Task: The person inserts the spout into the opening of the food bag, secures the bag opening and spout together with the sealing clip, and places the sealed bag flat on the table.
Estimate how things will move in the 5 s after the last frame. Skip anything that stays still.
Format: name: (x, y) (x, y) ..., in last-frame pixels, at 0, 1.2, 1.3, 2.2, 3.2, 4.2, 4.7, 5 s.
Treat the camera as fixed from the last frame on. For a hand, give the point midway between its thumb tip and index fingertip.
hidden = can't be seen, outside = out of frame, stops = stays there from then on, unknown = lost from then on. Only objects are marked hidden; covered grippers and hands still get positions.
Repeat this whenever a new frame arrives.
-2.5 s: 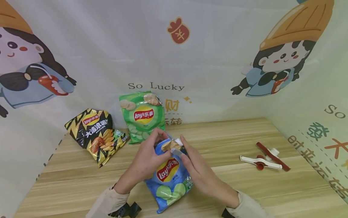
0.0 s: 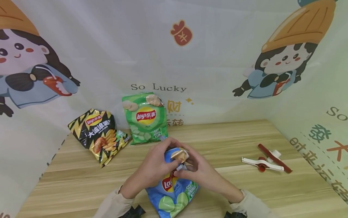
grey sealing clip: (181, 167) (177, 156) (177, 155) (180, 151) stops
left hand: (177, 150) (176, 149) (177, 149) (175, 146) (173, 142) stops
right hand: (172, 154) (175, 152) (175, 153) (177, 154) (179, 150) stops

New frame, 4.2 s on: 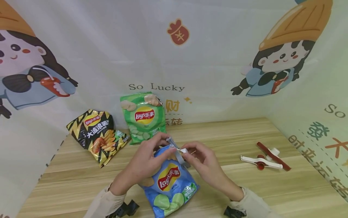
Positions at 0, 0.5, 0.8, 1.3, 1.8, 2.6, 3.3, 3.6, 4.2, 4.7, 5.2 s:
blue Lay's chip bag: (169, 181) (171, 180) (170, 182) (170, 183) (169, 184) (170, 184) (169, 182) (167, 181) (185, 154) (196, 148) (204, 144)
grey sealing clip: (177, 152) (180, 152) (178, 153) (178, 154) (177, 154) (178, 156) (176, 156) (176, 155) (201, 134) (211, 126) (216, 125)
white capped spout: (183, 151) (186, 151) (184, 151) (185, 156) (186, 158) (185, 157) (184, 159) (185, 158) (208, 138) (217, 130) (221, 127)
left hand: (170, 142) (172, 142) (171, 142) (172, 144) (173, 146) (171, 144) (170, 144) (168, 142) (161, 145) (174, 149) (183, 146)
right hand: (178, 149) (180, 148) (180, 148) (172, 152) (172, 156) (170, 156) (172, 163) (172, 160) (193, 142) (203, 133) (210, 128)

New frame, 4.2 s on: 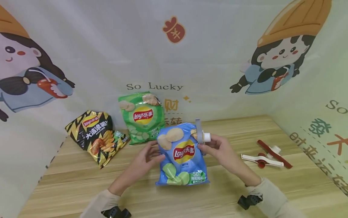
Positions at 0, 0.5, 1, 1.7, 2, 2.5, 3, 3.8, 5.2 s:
blue Lay's chip bag: (183, 154) (195, 148) (203, 144) (209, 144) stops
grey sealing clip: (200, 133) (210, 125) (215, 124) (217, 126) stops
white capped spout: (207, 137) (216, 129) (221, 126) stops
green Lay's chip bag: (142, 117) (142, 117) (142, 117) (142, 117) (142, 117) (142, 117) (142, 117) (143, 118) (148, 123)
left hand: (160, 145) (173, 149) (182, 146) (188, 147) (189, 145) (182, 142) (151, 134) (127, 130) (135, 132)
right hand: (192, 141) (203, 132) (210, 127) (212, 128) (214, 126) (215, 121) (192, 124) (158, 129) (162, 131)

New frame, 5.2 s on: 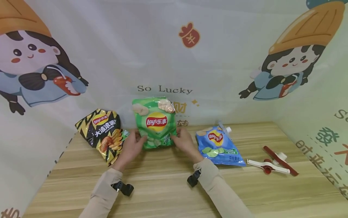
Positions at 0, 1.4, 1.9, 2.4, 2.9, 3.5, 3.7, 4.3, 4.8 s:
green Lay's chip bag: (156, 124) (171, 167) (173, 168) stops
white sealing clip: (268, 165) (268, 165) (268, 165) (268, 165) (269, 168) (279, 169) (279, 174) (241, 176) (203, 168)
dark red capped spout: (267, 169) (267, 169) (267, 169) (266, 169) (266, 168) (270, 165) (261, 166) (227, 164) (201, 163)
left hand: (142, 132) (153, 166) (154, 169) (153, 167) (150, 167) (147, 168) (152, 168) (163, 164) (169, 159)
right hand: (169, 132) (187, 165) (194, 168) (244, 152) (250, 163) (249, 162) (241, 163) (211, 160) (188, 160)

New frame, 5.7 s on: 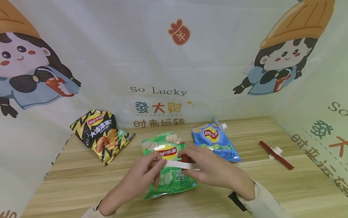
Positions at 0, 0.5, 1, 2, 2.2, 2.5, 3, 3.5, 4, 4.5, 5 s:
white sealing clip: (181, 165) (180, 165) (178, 162) (173, 166) (174, 168) (173, 169) (173, 170) (190, 195) (189, 202) stops
dark red capped spout: (186, 159) (186, 159) (184, 156) (183, 161) (183, 163) (182, 166) (180, 163) (186, 154) (191, 148) (193, 146) (200, 142)
left hand: (162, 162) (161, 165) (160, 161) (162, 163) (162, 165) (159, 163) (158, 163) (171, 183) (169, 195) (170, 195) (167, 158)
right hand: (175, 162) (175, 162) (174, 158) (173, 162) (174, 160) (174, 163) (173, 159) (178, 151) (183, 145) (184, 144) (190, 139)

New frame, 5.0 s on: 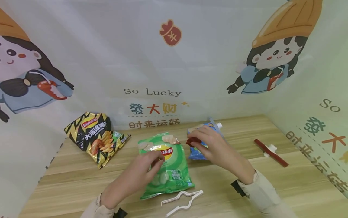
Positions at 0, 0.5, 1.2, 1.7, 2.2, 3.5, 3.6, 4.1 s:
green Lay's chip bag: (165, 165) (165, 165) (164, 164) (164, 164) (163, 160) (156, 166) stops
dark red capped spout: (193, 142) (193, 142) (190, 143) (190, 139) (190, 135) (178, 148) stops
left hand: (161, 158) (159, 136) (153, 133) (154, 131) (155, 130) (168, 150) stops
right hand: (184, 139) (185, 139) (183, 141) (184, 137) (186, 132) (171, 148) stops

